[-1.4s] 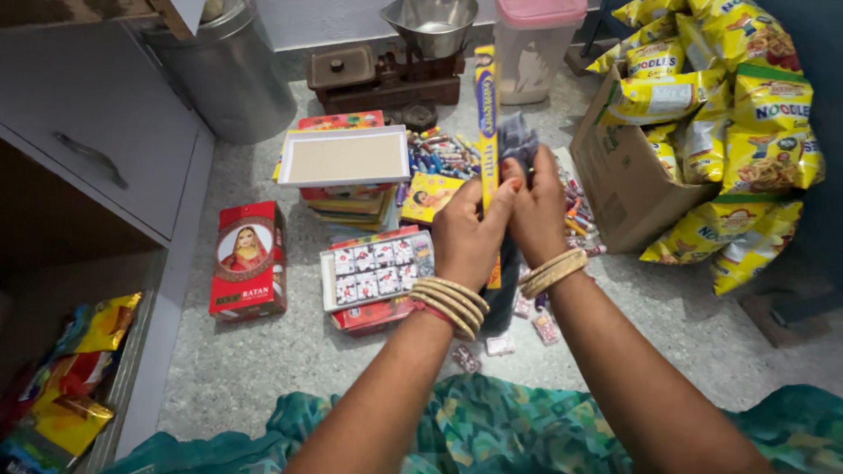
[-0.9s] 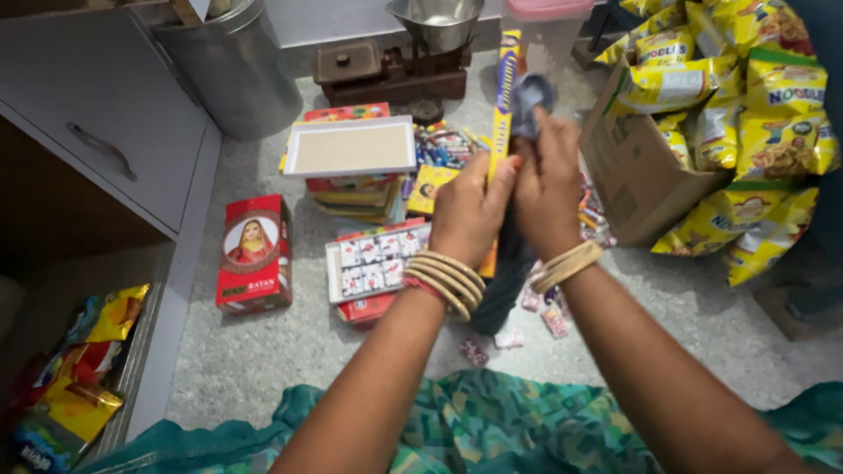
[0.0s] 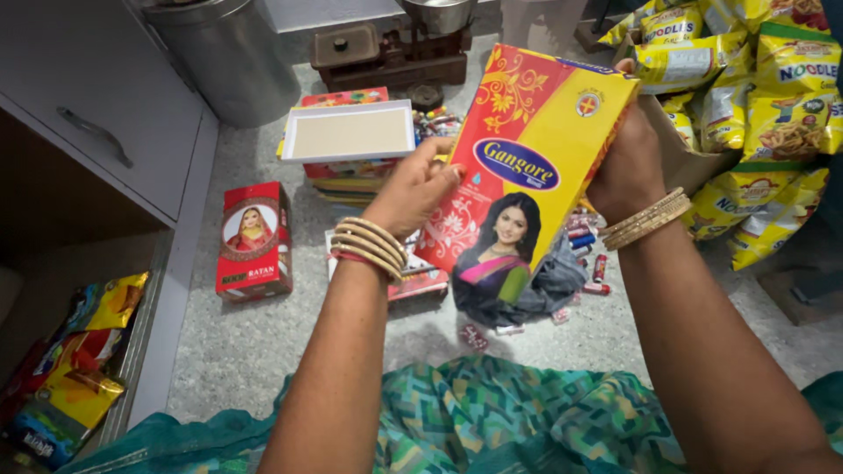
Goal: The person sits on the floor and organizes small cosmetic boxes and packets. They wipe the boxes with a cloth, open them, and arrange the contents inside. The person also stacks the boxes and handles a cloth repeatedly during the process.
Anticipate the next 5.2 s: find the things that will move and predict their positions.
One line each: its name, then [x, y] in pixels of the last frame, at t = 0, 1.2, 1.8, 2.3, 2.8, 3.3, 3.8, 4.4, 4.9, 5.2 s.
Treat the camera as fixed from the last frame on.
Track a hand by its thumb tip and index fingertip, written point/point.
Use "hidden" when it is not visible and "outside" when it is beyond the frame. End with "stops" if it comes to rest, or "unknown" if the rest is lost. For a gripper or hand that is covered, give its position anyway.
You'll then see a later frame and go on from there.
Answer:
red and yellow Gangore box lid: [524, 169] [387, 200] [392, 224] [381, 246] [380, 250] [380, 251] stops
gray striped cloth: [537, 287] [500, 289] [492, 281] [515, 273] [515, 271] [511, 270] [515, 274] stops
left hand: [460, 170]/[466, 154] [319, 147]/[319, 138] [316, 232]/[320, 223] [323, 266]/[330, 273] [323, 272]/[334, 285] [324, 270]/[334, 285] [325, 271]/[330, 280] [325, 252]/[325, 264] [329, 236]/[321, 236] [330, 237]/[325, 232]
right hand: [637, 64]/[581, 82] [452, 239]/[441, 236] [466, 211]/[465, 213] [445, 249]/[452, 236] [441, 259]/[448, 246] [440, 254]/[444, 260] [442, 246]/[449, 251] [437, 231]/[444, 244] [431, 224]/[438, 218] [429, 221]/[436, 220]

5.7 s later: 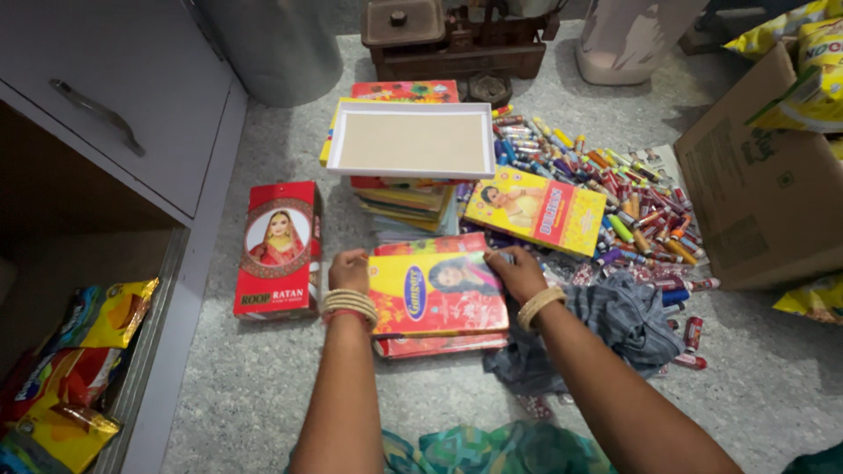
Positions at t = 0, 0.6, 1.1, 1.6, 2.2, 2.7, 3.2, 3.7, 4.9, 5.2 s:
red and yellow Gangore box lid: [436, 292] [426, 278] [344, 260] [286, 241] [260, 221] [257, 219] [274, 219] stops
gray striped cloth: [595, 328] [594, 328] [577, 325] [562, 317] [558, 304] [550, 300] [553, 316] [594, 326] [563, 334] [563, 334]
left hand: [361, 257]/[360, 253] [339, 287]/[344, 271] [275, 291]/[278, 280] [238, 274]/[235, 267] [240, 249]/[207, 262] [237, 249]/[187, 267] [344, 249]/[315, 232] [560, 307]/[558, 285] [478, 212]/[459, 196] [486, 204]/[475, 195]
right hand: [488, 256]/[493, 260] [492, 246]/[483, 258] [421, 254]/[419, 257] [354, 238]/[358, 237] [334, 238]/[335, 219] [335, 237]/[334, 219] [420, 238]/[415, 225] [624, 210]/[610, 195] [585, 238]/[604, 236] [604, 238]/[613, 241]

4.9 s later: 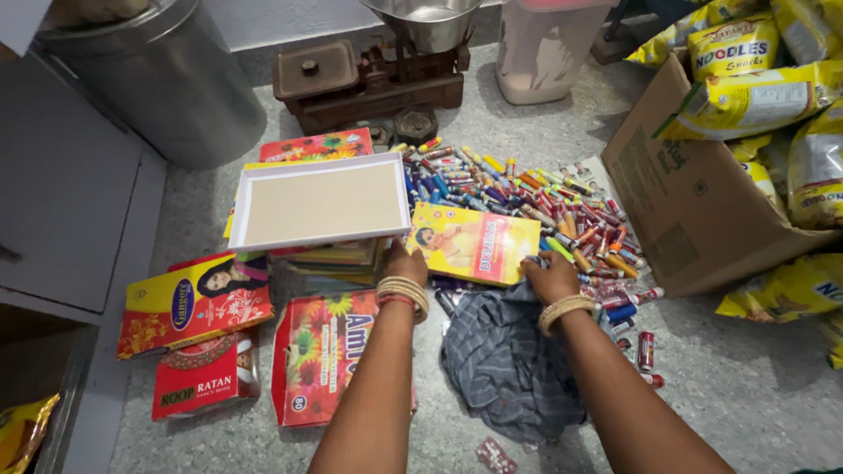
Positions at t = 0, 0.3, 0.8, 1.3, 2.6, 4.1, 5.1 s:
yellow Dulhan box lid: [474, 245] [484, 237] [509, 259] [464, 295] [443, 332] [473, 322] [346, 179]
white Dulhan box tray: hidden hidden hidden hidden hidden [455, 268] [561, 229]
left hand: [418, 250]/[398, 236] [423, 243]/[412, 234] [441, 264]/[430, 243] [403, 302]/[384, 275] [373, 304]/[404, 305] [382, 310]/[408, 283] [291, 218]/[322, 200]
right hand: [523, 261]/[542, 255] [541, 258]/[551, 259] [580, 269]/[568, 271] [535, 301]/[528, 312] [518, 315]/[524, 289] [565, 282]/[534, 271] [585, 294]/[590, 273]

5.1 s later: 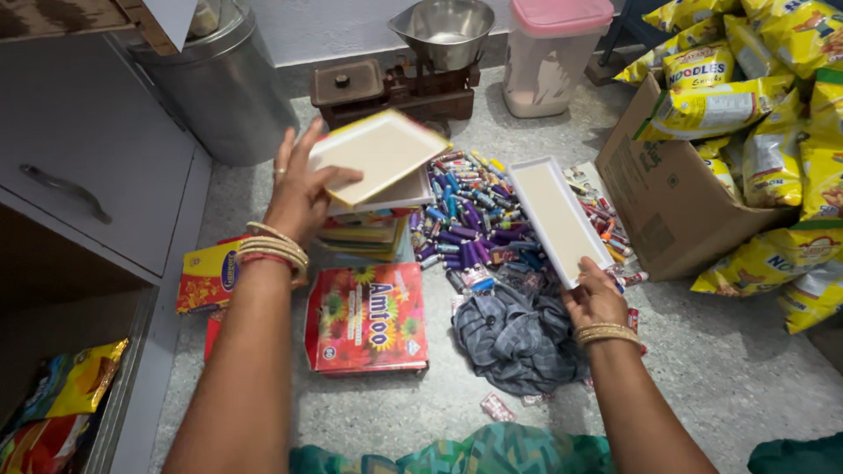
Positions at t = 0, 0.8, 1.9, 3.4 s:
gray striped cloth: [518, 337] [518, 337] [552, 334] [541, 326]
yellow Dulhan box lid: [378, 157] [367, 179] stops
white Dulhan box tray: [560, 220] [482, 230] [527, 234] [521, 167]
left hand: [328, 193]/[356, 177] [468, 242]/[453, 222] [511, 244]/[514, 227] [492, 219]/[485, 191]
right hand: [582, 278]/[586, 260] [536, 277]/[529, 257] [519, 252]/[519, 223] [517, 295]/[498, 262]

